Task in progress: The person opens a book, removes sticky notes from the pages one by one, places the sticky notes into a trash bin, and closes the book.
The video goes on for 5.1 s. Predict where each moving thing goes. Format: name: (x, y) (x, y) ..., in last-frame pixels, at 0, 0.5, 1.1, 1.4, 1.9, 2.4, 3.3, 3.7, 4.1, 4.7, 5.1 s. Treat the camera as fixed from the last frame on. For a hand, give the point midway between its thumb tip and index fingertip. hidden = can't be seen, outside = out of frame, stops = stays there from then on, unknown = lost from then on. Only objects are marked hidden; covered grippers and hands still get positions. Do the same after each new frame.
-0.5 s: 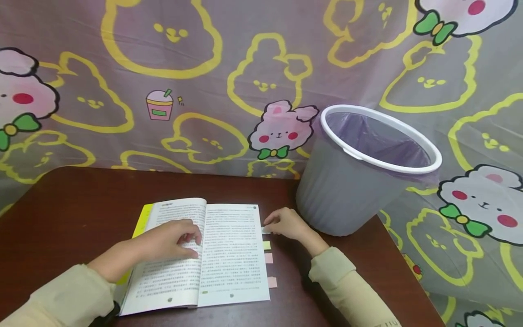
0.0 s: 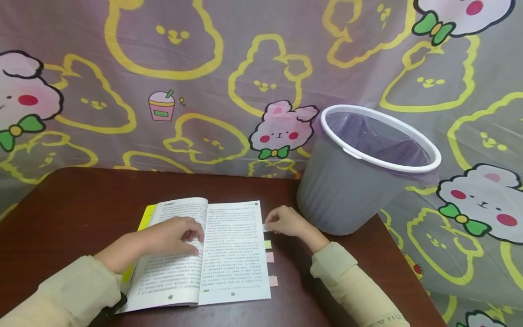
narrow pale green sticky strip: (266, 228) (258, 211) (219, 206) (224, 208) (234, 213) (243, 218) (252, 231) stops
left hand: (200, 251) (203, 242) (210, 222) (211, 222) (206, 227) (190, 206) (178, 228) (179, 228) (184, 225) (191, 249) (203, 263)
right hand: (265, 228) (257, 215) (220, 205) (211, 202) (220, 203) (249, 214) (262, 231) (263, 230) (260, 228) (238, 256) (232, 272)

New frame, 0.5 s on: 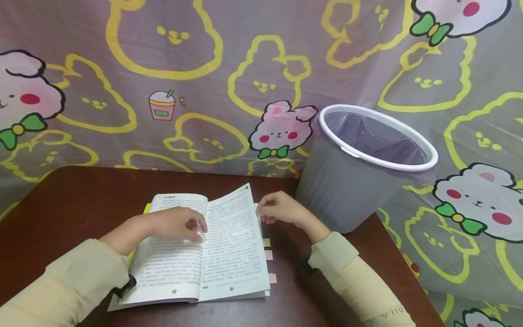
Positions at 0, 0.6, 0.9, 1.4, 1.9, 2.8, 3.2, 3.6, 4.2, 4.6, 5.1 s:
narrow pale green sticky strip: (257, 210) (218, 204) (224, 207) (233, 211) (242, 216) (251, 229) stops
left hand: (203, 240) (210, 220) (211, 220) (206, 225) (190, 204) (179, 226) (179, 226) (184, 223) (191, 246) (203, 261) (208, 264)
right hand: (256, 213) (220, 203) (211, 201) (220, 201) (248, 212) (261, 229) (262, 228) (259, 227) (238, 254) (231, 270) (239, 267)

